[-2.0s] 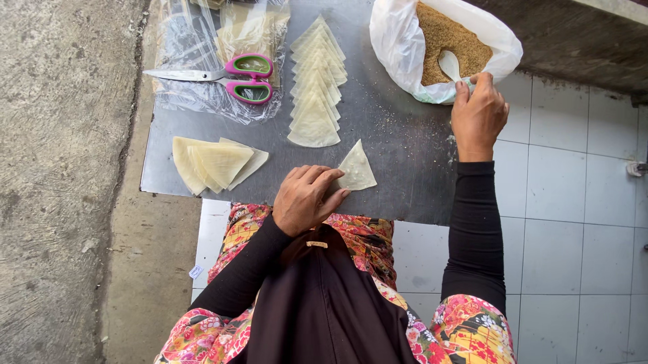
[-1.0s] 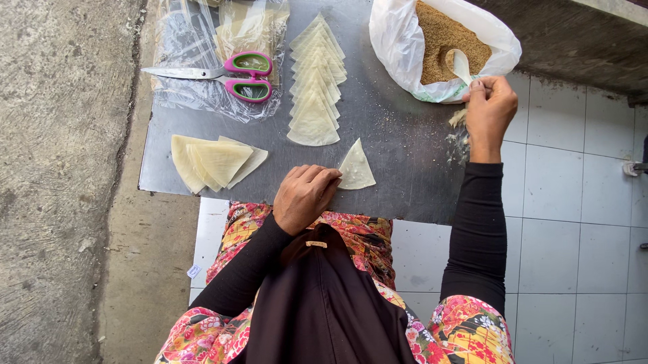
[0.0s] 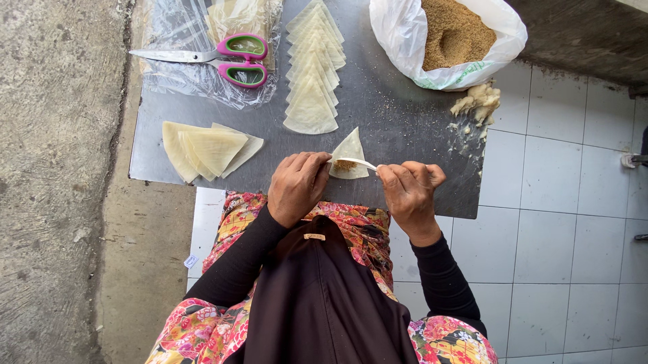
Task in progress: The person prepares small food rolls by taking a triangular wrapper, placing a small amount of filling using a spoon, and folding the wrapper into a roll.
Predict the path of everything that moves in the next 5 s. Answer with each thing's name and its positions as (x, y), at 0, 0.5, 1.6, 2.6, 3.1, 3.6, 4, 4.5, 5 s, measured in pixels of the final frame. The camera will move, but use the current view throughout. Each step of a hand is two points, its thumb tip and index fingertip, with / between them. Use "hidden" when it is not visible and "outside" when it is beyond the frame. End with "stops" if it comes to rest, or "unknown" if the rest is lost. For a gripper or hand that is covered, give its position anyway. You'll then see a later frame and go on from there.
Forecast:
white plastic spoon: (354, 161) (367, 159) (450, 53) stops
left hand: (328, 165)/(327, 158) (328, 166)/(329, 157) (331, 174)/(334, 159) (336, 177)/(342, 162) (341, 184)/(342, 166) (339, 183)/(341, 164) (339, 181)/(340, 172) (341, 172)/(337, 166) (337, 179)/(337, 173)
right hand: (378, 173)/(379, 169) (388, 173)/(390, 171) (363, 182)/(367, 172) (352, 172)/(350, 163) (350, 178)/(347, 165) (348, 172)/(348, 163) (349, 181)/(351, 174) stops

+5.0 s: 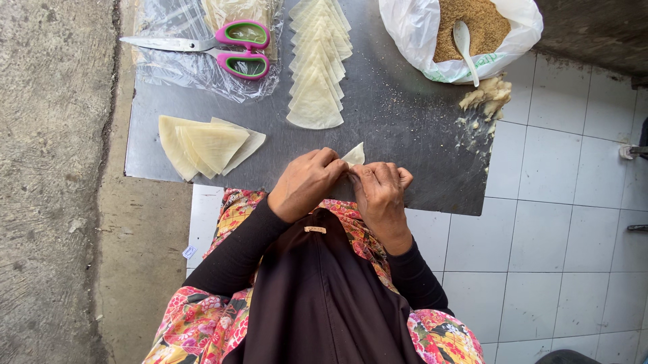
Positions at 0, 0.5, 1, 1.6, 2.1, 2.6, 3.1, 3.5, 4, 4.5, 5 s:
triangular pastry wrapper: (353, 158) (352, 155) (353, 154) (354, 152) (354, 150) (355, 139) (354, 133) (342, 224) hidden hidden hidden
triangular pastry wrapper: (315, 107) (315, 107) (315, 107) (315, 107) (315, 107) (315, 107) (315, 107) (315, 107) (315, 107) (320, 111) (384, 85)
left hand: (341, 175)/(341, 169) (340, 168)/(339, 163) (338, 167)/(340, 160) (345, 158)/(339, 152) (344, 149)/(339, 143) (339, 144)/(337, 136) (340, 145)/(339, 139) (308, 135)/(304, 125) (307, 119)/(296, 121) (320, 115)/(313, 115) (318, 119)/(311, 100)
right hand: (349, 176)/(353, 169) (345, 175)/(349, 165) (347, 172)/(350, 165) (348, 166)/(353, 159) (361, 168)/(359, 149) (379, 144)/(371, 115) (359, 138)/(362, 125) (352, 227)/(344, 218) (323, 224)/(316, 208) (325, 138)/(337, 111) (400, 88)/(400, 81)

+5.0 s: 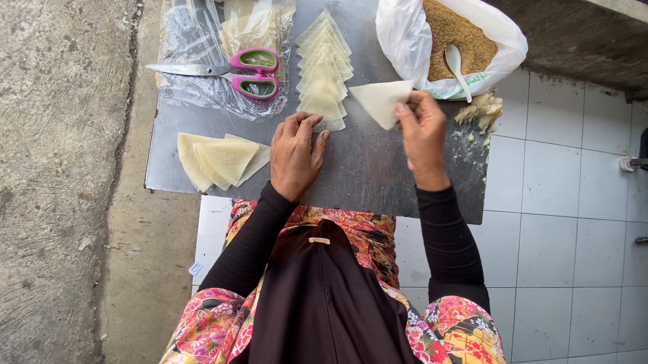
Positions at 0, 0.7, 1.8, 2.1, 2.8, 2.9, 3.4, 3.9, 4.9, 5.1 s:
white plastic spoon: (456, 66) (456, 66) (458, 68) (460, 72) (380, 158) (370, 166) (367, 170) (479, 73) (467, 79) (402, 137)
triangular pastry wrapper: (384, 101) (358, 162) stops
left hand: (324, 133)/(317, 117) (342, 168)/(337, 154) (345, 172)/(340, 167) (344, 171)/(339, 166) (335, 162)/(331, 159) stops
right hand: (399, 104)/(399, 98) (349, 190)/(350, 176) (464, 89)/(470, 90) (475, 89)/(474, 92) (406, 168)/(403, 170) (397, 177)/(395, 176) (392, 184)/(392, 183) (495, 103)/(494, 99) (486, 100)/(483, 101) (428, 151)/(425, 151)

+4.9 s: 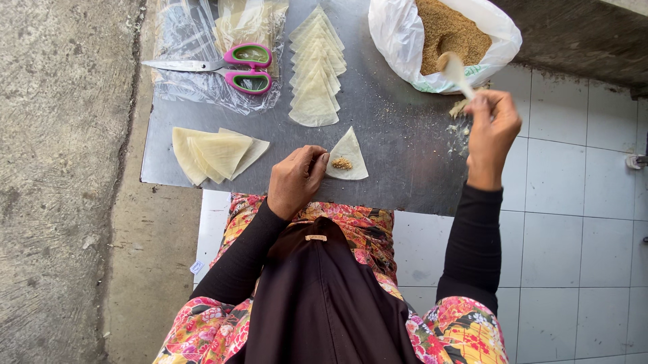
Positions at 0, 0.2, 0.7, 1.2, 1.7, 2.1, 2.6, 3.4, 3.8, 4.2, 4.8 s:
white plastic spoon: (457, 74) (392, 134) (362, 164) (422, 118) (448, 60) stops
left hand: (325, 156)/(321, 153) (326, 157)/(322, 153) (326, 158)/(322, 154) (326, 158)/(322, 154) (327, 162)/(323, 158) (332, 163)/(328, 158) (338, 169)/(335, 159) (342, 176)/(339, 165) stops
right hand: (478, 95)/(475, 96) (420, 147)/(418, 148) (389, 178)/(387, 176) (447, 141)/(445, 142) (425, 129)/(430, 119) (371, 181)/(369, 173) (356, 173)/(356, 169) (347, 182)/(348, 166) (349, 176)/(347, 165) stops

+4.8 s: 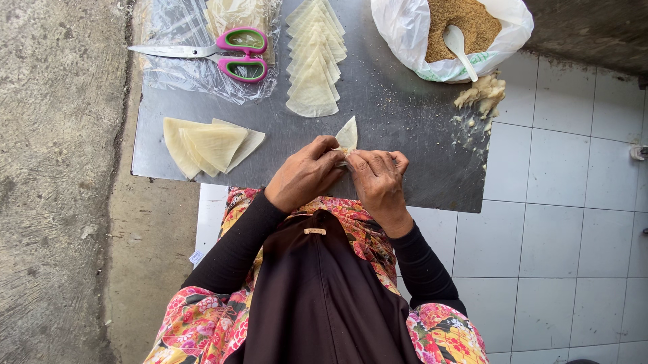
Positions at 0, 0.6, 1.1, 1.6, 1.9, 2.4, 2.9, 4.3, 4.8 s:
triangular pastry wrapper: (346, 140) (345, 139) (347, 140) (347, 138) (345, 137) (347, 134) (346, 133) (351, 112) (349, 213)
left hand: (341, 172)/(341, 155) (335, 155)/(338, 141) (337, 150)/(335, 143) (340, 157)/(336, 151) (335, 154)/(332, 147) (336, 149)/(332, 141) (339, 145)/(332, 139) (325, 123)/(324, 114) (310, 118)/(299, 93)
right hand: (349, 165)/(349, 155) (354, 151)/(352, 145) (350, 160)/(351, 149) (346, 160)/(350, 149) (344, 157)/(347, 150) (344, 155)/(346, 145) (344, 150)/(349, 142) (351, 123)/(355, 109) (354, 216)/(352, 206)

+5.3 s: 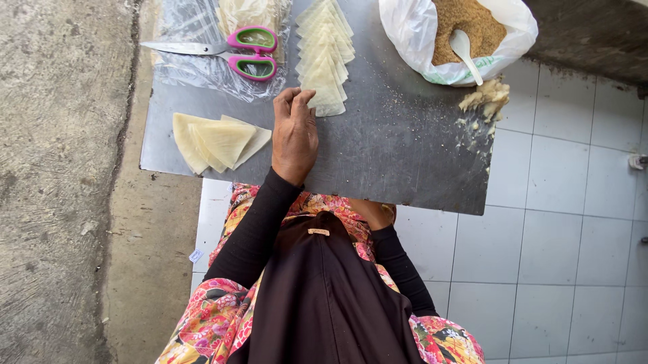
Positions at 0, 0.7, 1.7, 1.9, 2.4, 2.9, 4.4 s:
white plastic spoon: (463, 51) (463, 51) (463, 51) (463, 51) (460, 52) (486, 40) (356, 155)
triangular pastry wrapper: (323, 98) (316, 100) (346, 149) (345, 146) (346, 153) stops
left hand: (310, 112)/(311, 92) (306, 113)/(307, 90) (328, 151)/(323, 131) (332, 158)/(325, 134) (330, 153)/(324, 143) stops
right hand: (344, 194)/(345, 190) (318, 112)/(322, 93) (342, 171)/(340, 157) (334, 174)/(337, 158) (470, 68)/(483, 68) (489, 56)/(498, 55) (377, 167)/(380, 163)

